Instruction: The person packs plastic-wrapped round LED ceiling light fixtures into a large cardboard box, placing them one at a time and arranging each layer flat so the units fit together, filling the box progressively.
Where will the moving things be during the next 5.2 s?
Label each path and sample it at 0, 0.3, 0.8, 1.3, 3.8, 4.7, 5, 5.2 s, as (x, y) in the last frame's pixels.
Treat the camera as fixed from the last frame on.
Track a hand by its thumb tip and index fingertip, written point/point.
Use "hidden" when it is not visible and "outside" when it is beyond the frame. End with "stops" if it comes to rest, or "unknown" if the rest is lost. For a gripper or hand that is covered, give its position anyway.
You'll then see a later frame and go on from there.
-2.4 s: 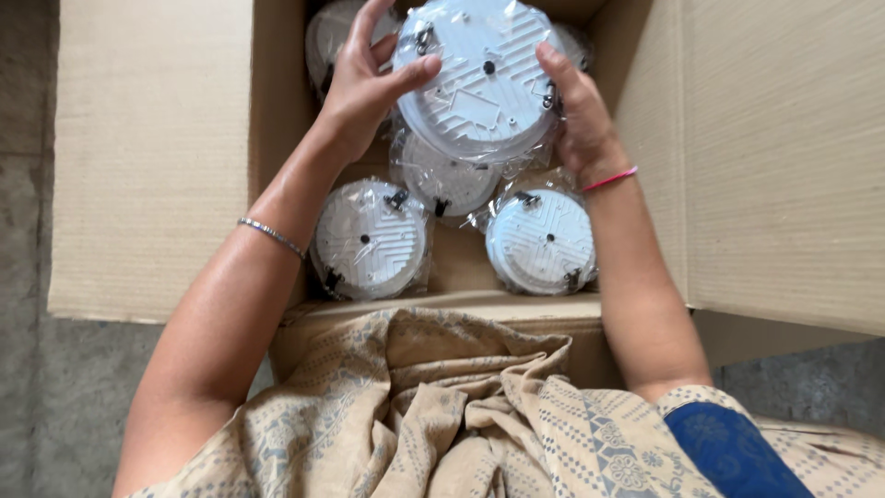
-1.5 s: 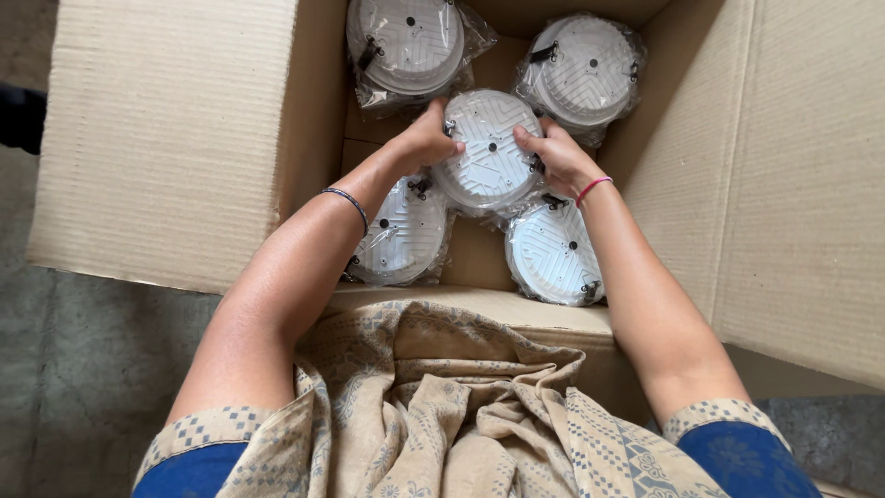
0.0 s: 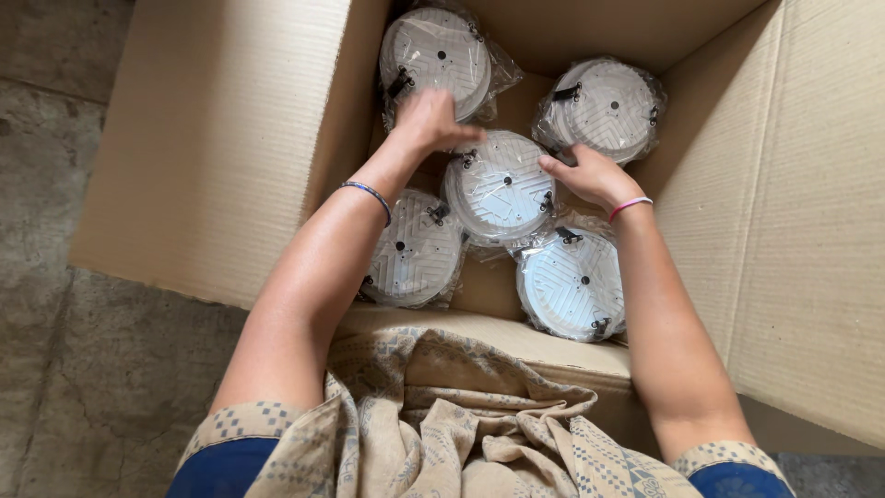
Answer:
plastic-wrapped round white LED fixture: hidden hidden hidden hidden outside (578, 102) (572, 103) (569, 103)
left hand: (477, 136)/(443, 121) (457, 132)/(457, 45) (470, 126)/(466, 47) (446, 137)/(456, 43) outside (533, 134)/(539, 86) (531, 132)/(531, 84) (529, 129)/(521, 77)
right hand: (538, 163)/(569, 160) (538, 170)/(566, 148) (539, 179)/(561, 164) (543, 179)/(561, 165) outside (612, 120)/(612, 89) (604, 121)/(609, 96) (613, 112)/(603, 97)

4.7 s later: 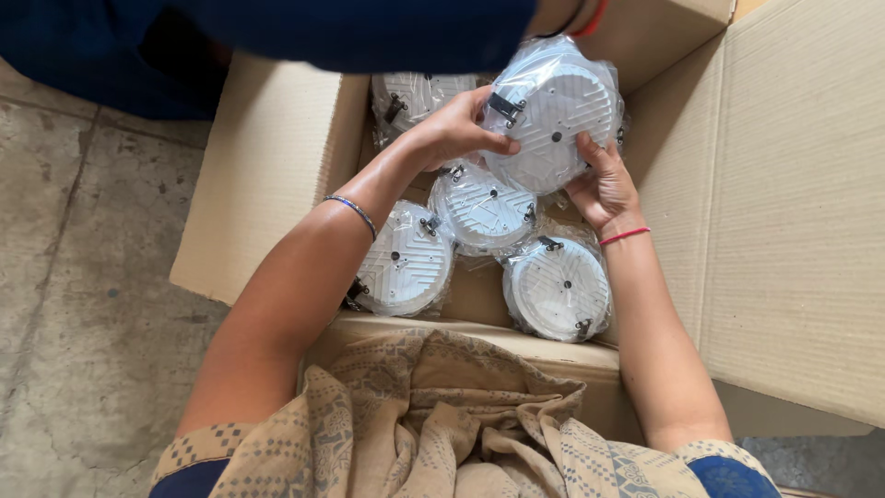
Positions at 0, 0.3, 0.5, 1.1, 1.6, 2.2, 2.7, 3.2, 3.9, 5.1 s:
plastic-wrapped round white LED fixture: (553, 122) (548, 123) (545, 123) (531, 103) (534, 79) (531, 84) (523, 95) (520, 101) (505, 118) (608, 111)
left hand: (514, 151)/(517, 107) (512, 149)/(509, 105) (510, 147)/(499, 99) (480, 23)/(517, 71) (491, 69)/(493, 24) (484, 72)/(490, 40) (490, 71)/(489, 53) (496, 72)/(494, 58) (490, 83)/(487, 81) (462, 21)/(450, 21)
right hand: (585, 138)/(582, 111) (577, 139)/(579, 117) (585, 132)/(574, 118) (539, 167)/(558, 124) (594, 131)/(625, 89) (552, 136)/(585, 97) (549, 139)/(581, 100) (550, 141)/(569, 110) (543, 140)/(520, 137) (631, 114)/(610, 112)

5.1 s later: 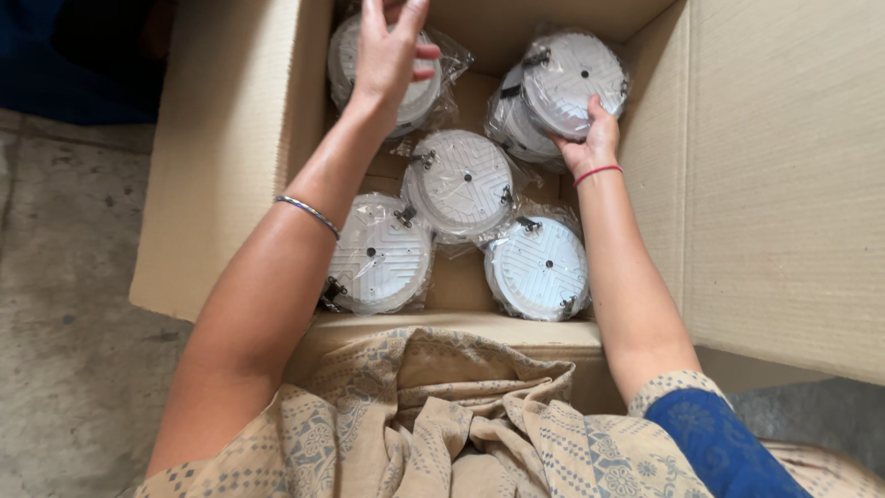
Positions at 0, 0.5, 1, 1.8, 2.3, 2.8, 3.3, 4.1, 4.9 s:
plastic-wrapped round white LED fixture: hidden hidden hidden hidden (540, 46) (517, 99) (526, 101) (500, 95) (488, 102)
left hand: outside outside/(409, 10) outside/(396, 5) outside (488, 71)/(479, 46) (479, 93)/(471, 84) (485, 83)/(472, 78) (472, 75)/(472, 36) (476, 82)/(441, 32)
right hand: (600, 84)/(578, 84) (588, 85)/(579, 99) (534, 140)/(571, 70) unknown

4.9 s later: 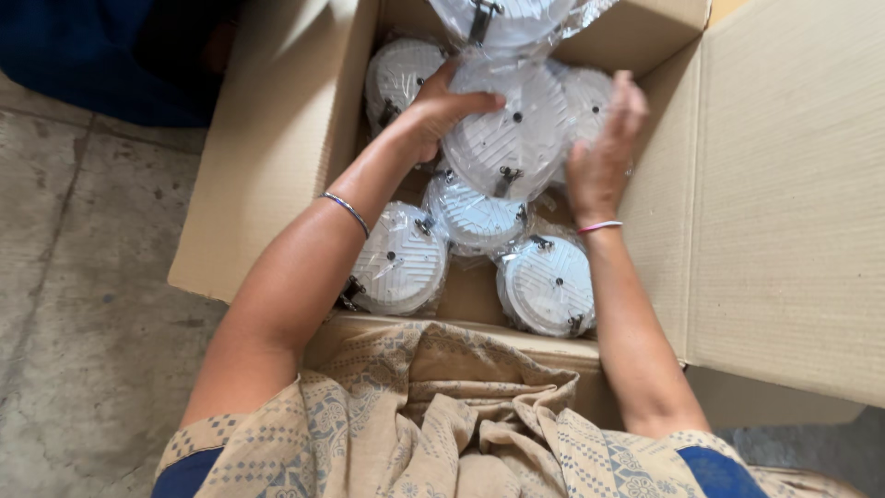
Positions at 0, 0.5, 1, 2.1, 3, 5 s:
plastic-wrapped round white LED fixture: (509, 127) (468, 107) (475, 101) (476, 78) (444, 57) (431, 108)
plastic-wrapped round white LED fixture: (509, 14) outside outside (555, 84) (628, 85) (594, 121)
left hand: (499, 108)/(469, 62) (472, 88)/(433, 55) (480, 78)/(443, 40) (496, 85)/(487, 27) (451, 52)/(404, 3) outside
right hand: (587, 131)/(627, 67) (523, 27)/outside (528, 24)/outside (538, 162)/(559, 135) (646, 132)/(643, 104) (470, 65)/(481, 77)

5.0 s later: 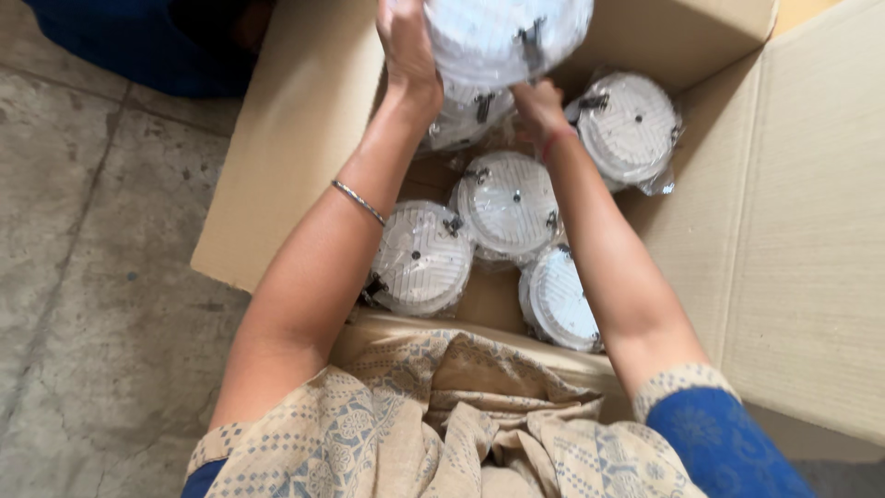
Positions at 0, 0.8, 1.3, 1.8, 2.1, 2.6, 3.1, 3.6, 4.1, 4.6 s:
plastic-wrapped round white LED fixture: (467, 105) (476, 69) stops
plastic-wrapped round white LED fixture: (506, 28) (470, 210) (425, 252) stops
plastic-wrapped round white LED fixture: hidden hidden hidden hidden (534, 11) (549, 12) (603, 75) (603, 77) (589, 68) (569, 80)
left hand: outside (488, 81)/(467, 94) (495, 72)/(478, 83) unknown
right hand: (508, 62)/(517, 74) (511, 172)/(499, 156) (445, 223)/(447, 200) (434, 235)/(456, 203) (591, 96)/(584, 95) (649, 88)/(641, 82) (615, 99)/(649, 60) (610, 104)/(651, 58) (567, 123)/(613, 74) (560, 126)/(588, 107)

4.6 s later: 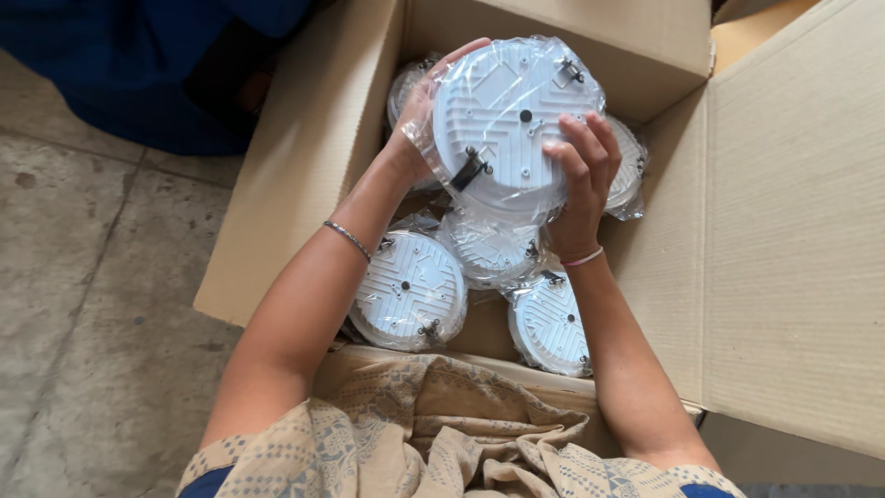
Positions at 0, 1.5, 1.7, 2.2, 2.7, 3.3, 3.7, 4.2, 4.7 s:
plastic-wrapped round white LED fixture: (517, 125) (506, 225) (502, 230) stops
plastic-wrapped round white LED fixture: hidden hidden hidden hidden (530, 52) (555, 128) (549, 137) (550, 152) (535, 176)
left hand: (475, 77)/(486, 43) (481, 218)/(447, 232) (479, 226)/(442, 236) (477, 140)/(441, 162) (502, 84)/(496, 82) (522, 162)/(523, 115) (518, 163)/(515, 116) (508, 179)/(516, 119) (486, 207)/(513, 138)
right hand: (530, 163)/(551, 145) (534, 229)/(537, 238) (530, 237)/(545, 248) (572, 85)/(588, 76) (594, 4)/outside (575, 165)/(612, 114) (565, 166)/(605, 118) (560, 185)/(601, 125) (552, 227)/(559, 152)

